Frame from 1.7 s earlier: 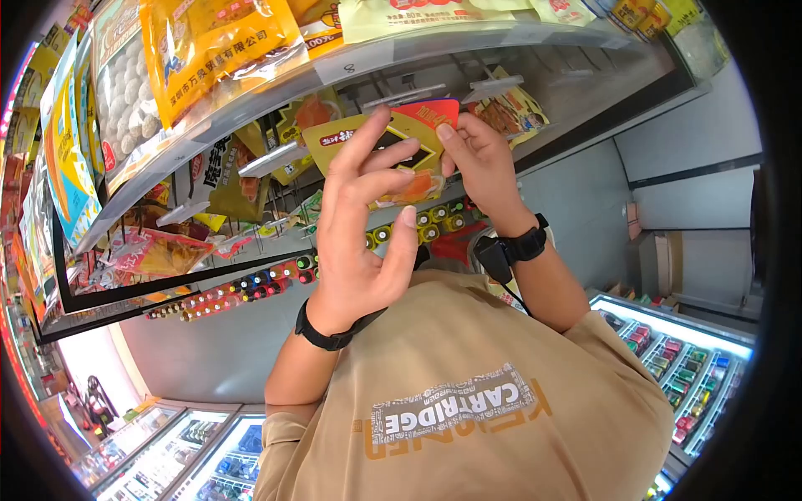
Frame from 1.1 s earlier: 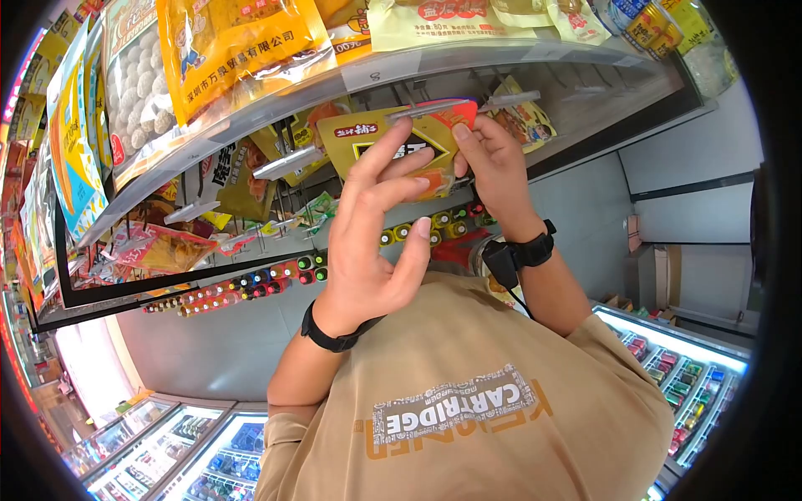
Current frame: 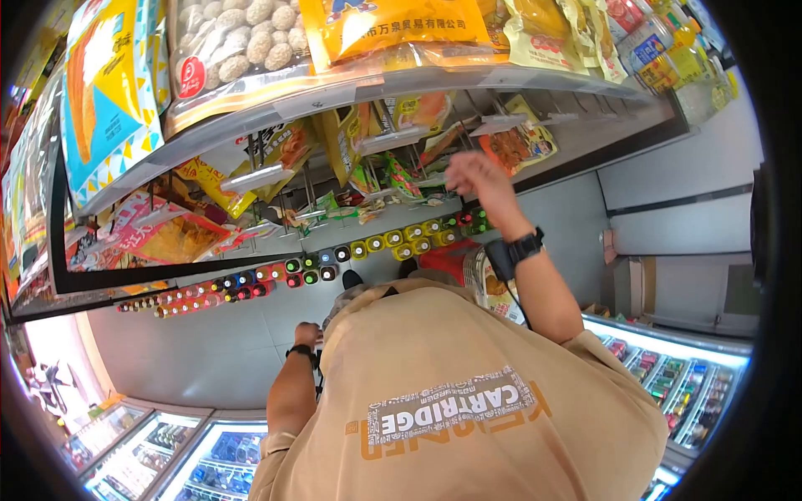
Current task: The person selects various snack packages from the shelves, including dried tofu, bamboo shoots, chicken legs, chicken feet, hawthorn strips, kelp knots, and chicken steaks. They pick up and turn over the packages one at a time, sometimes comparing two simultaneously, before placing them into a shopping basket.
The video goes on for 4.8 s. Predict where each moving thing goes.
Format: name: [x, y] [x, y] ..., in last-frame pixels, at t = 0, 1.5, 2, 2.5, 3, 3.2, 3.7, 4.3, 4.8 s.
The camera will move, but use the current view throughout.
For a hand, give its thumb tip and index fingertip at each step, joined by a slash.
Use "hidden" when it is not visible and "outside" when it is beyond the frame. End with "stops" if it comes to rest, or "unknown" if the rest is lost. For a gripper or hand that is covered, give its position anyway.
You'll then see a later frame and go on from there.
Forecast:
red and pale gold dried tofu packet: [439, 143] [439, 143] [439, 143] [439, 143] [447, 156] [466, 180] [464, 248] [495, 265] [499, 249]
left hand: [317, 324]/[319, 325] [346, 327]/[346, 326] [378, 256]/[375, 254] [425, 174]/[413, 157] [444, 170]/[438, 174] [454, 190]/[449, 196] [459, 248]/[451, 250] [482, 237]/[483, 239] [489, 221]/[492, 225]
right hand: [462, 165]/[453, 162] [501, 304]/[496, 300] [509, 324]/[504, 321] [494, 362]/[490, 362] [484, 359]/[480, 359] [487, 350]/[483, 350] [502, 315]/[497, 314] [519, 272]/[511, 269] [512, 274]/[503, 265]

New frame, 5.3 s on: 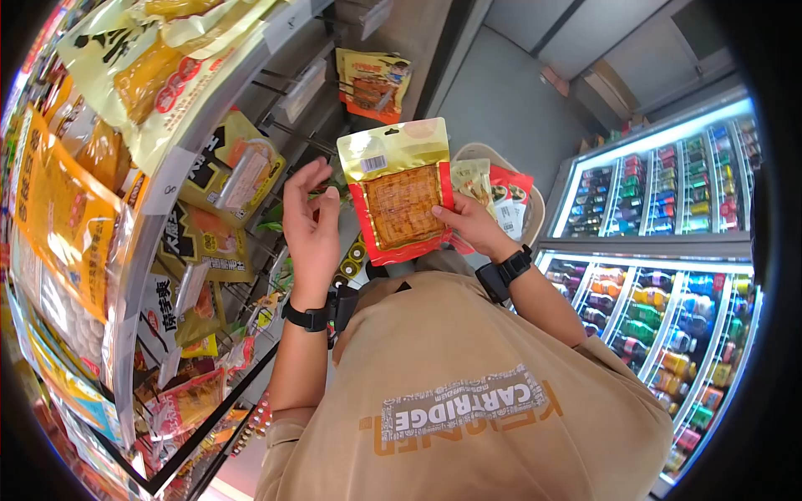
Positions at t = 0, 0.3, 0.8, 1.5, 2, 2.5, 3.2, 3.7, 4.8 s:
red and pale gold dried tofu packet: [401, 194] [390, 183] [351, 149] [343, 151] [292, 131] [279, 109] stops
left hand: [332, 191]/[322, 166] [336, 162]/[332, 139] [367, 144]/[364, 125] [374, 140]/[368, 124] [367, 213]/[364, 210] [352, 347]/[346, 347] [314, 288]/[317, 286] [347, 359]/[348, 356] [367, 359]/[367, 353]
right hand: [435, 207]/[424, 199] [426, 193]/[414, 185] [395, 155]/[375, 148] [387, 155]/[367, 151] [332, 127]/[324, 128] [430, 204]/[425, 206] [389, 213]/[380, 213] [313, 109]/[306, 95] [390, 78]/[395, 75]

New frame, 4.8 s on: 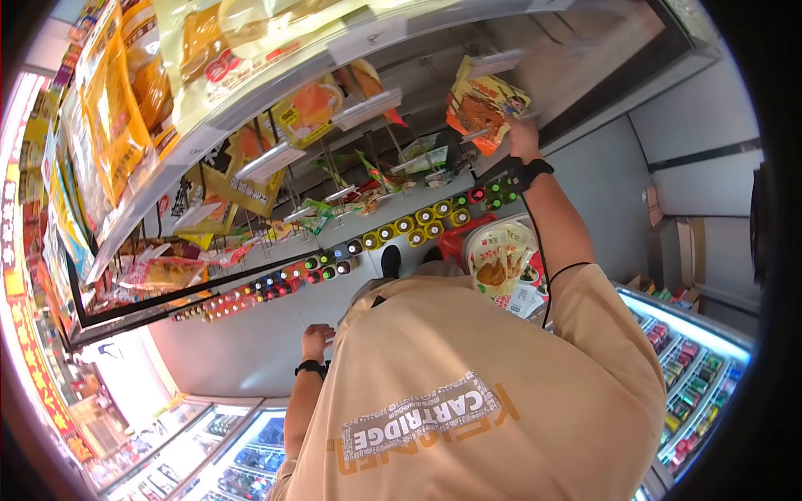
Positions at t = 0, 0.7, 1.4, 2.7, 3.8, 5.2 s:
yellow and orange dried tofu packet: hidden [492, 132] [487, 225] [487, 135] [468, 118] [444, 78]
yellow and orange cartoon snack packet: [486, 110] [495, 135] [488, 234] [353, 274] [342, 284] [385, 244]
yellow and orange cartoon snack packet: hidden [490, 130] [484, 227] [358, 254] [351, 263] [380, 201]
left hand: [323, 329]/[327, 324] [323, 316]/[328, 313] [337, 275]/[338, 271] [318, 271]/[325, 262] [317, 283]/[324, 272] [335, 219]/[351, 207]
right hand: [504, 111]/[510, 110] [517, 121]/[514, 117] [518, 217]/[515, 210] [527, 105]/[513, 98] [506, 80]/[495, 72] [455, 241]/[430, 221]

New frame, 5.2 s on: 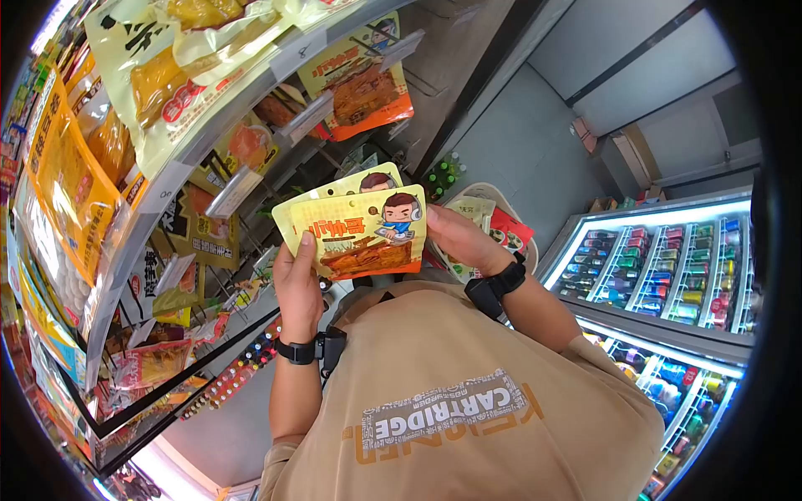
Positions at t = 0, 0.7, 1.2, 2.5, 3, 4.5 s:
yellow and orange cartoon snack packet: [360, 235] [390, 171] [425, 89] [407, 85] [427, 102] [422, 64]
yellow and orange cartoon snack packet: [338, 208] [383, 160] [415, 77] [407, 57] [417, 31] hidden
left hand: [305, 236]/[314, 222] [323, 233]/[332, 219] [295, 260]/[307, 261] [321, 345]/[326, 344] [311, 336]/[315, 335] [310, 338]/[314, 337]
right hand: [419, 214]/[390, 209] [429, 147]/[418, 141] [466, 67]/[454, 60] [439, 38]/[429, 39] [458, 71]/[450, 71] [447, 64]/[447, 64]

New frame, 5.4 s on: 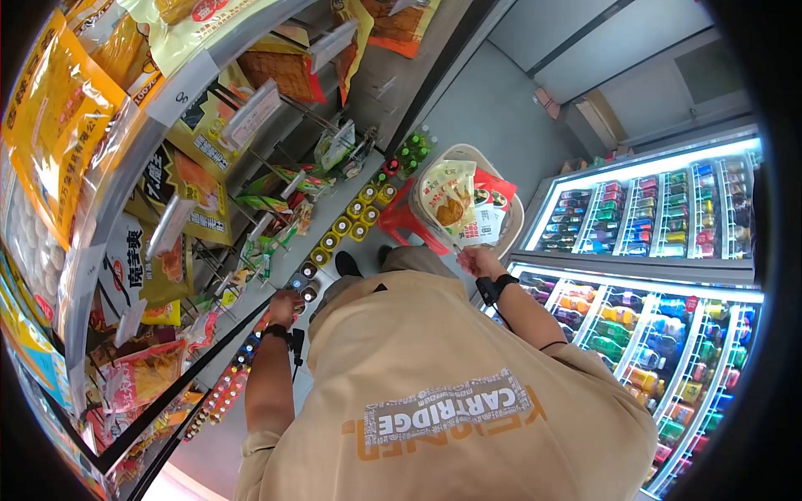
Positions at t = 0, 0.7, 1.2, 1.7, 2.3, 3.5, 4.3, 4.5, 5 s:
green bamboo shoot pouch: hidden [250, 253] [250, 253] [250, 253] [250, 253] [250, 253] [277, 272] [277, 278] [292, 286]
left hand: [293, 293]/[297, 292] [347, 378]/[350, 373] [354, 409]/[358, 406] [305, 380]/[309, 376] [342, 340]/[337, 342] [310, 296]/[308, 296] [276, 293]/[265, 291] [287, 294]/[278, 288] [298, 297]/[289, 291]
right hand: [465, 249]/[462, 249] [465, 273]/[461, 274] [444, 289]/[441, 289] [426, 302]/[424, 301] [376, 296]/[374, 297] [268, 249]/[263, 236] [283, 266]/[277, 265] [284, 273]/[277, 272] [312, 289]/[302, 284]

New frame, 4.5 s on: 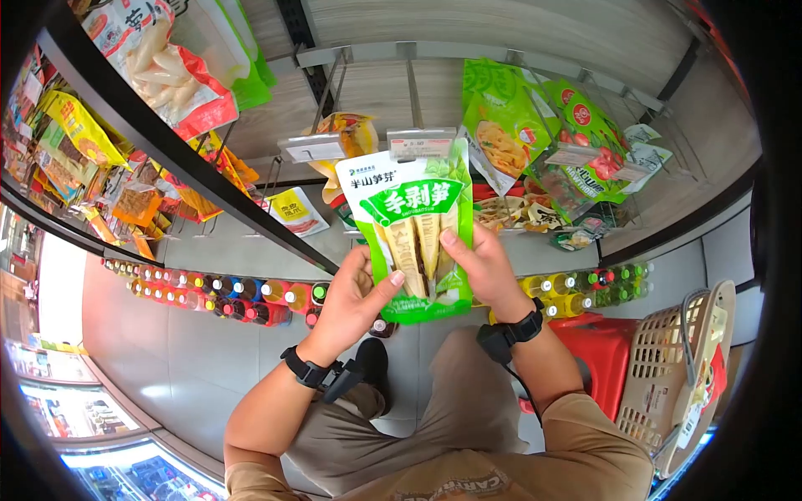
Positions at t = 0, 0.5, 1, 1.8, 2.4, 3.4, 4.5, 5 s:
green bamboo shoot pouch: [414, 233] [429, 279] [492, 161] [481, 7] outside outside stops
yellow chicken leg packet: [341, 150] [341, 150] [341, 150] [341, 150] [341, 150] [340, 191] [234, 68] [213, 0]
left hand: [402, 276]/[397, 250] [419, 306]/[414, 277] [389, 266]/[406, 266] [446, 305]/[444, 307] [451, 318]/[452, 310] [403, 342]/[406, 336] [472, 394]/[454, 388] [462, 380]/[441, 377]
right hand: [445, 234]/[429, 222] [456, 323]/[444, 292] [503, 238]/[495, 213] [512, 109]/[494, 79] [508, 100]/[502, 65] [355, 210]/[352, 196] [280, 98]/[271, 76] outside

